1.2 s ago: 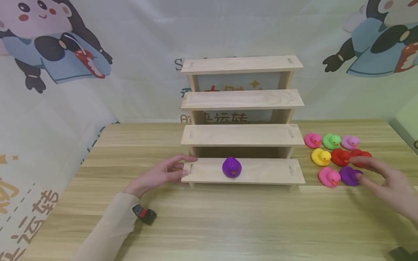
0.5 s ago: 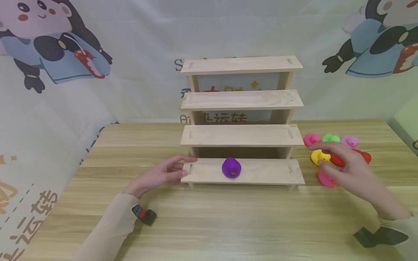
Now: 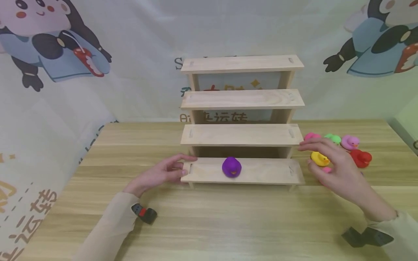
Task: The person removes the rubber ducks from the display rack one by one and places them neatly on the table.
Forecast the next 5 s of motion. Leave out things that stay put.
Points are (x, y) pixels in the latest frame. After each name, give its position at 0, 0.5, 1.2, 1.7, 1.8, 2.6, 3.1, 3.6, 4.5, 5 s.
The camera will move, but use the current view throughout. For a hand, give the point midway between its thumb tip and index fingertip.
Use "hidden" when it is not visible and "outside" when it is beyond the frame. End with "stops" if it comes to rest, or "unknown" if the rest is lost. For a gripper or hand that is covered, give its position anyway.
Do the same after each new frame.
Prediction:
purple rubber duck: (232, 167) (232, 167) (232, 167) (231, 167) (233, 168) (254, 170) (276, 172) (303, 170) (342, 168) (367, 168)
right hand: (292, 154) (270, 160) (238, 164) (223, 164) (225, 165) (244, 167) (265, 168) (291, 167) (327, 167) (352, 165)

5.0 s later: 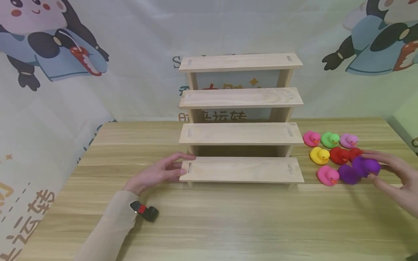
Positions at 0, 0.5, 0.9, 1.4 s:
purple rubber duck: (366, 166) (383, 171) (376, 175) (373, 176)
left hand: (188, 163) (188, 162) (186, 163) (179, 162)
right hand: (351, 163) (366, 167) (361, 172) (356, 171)

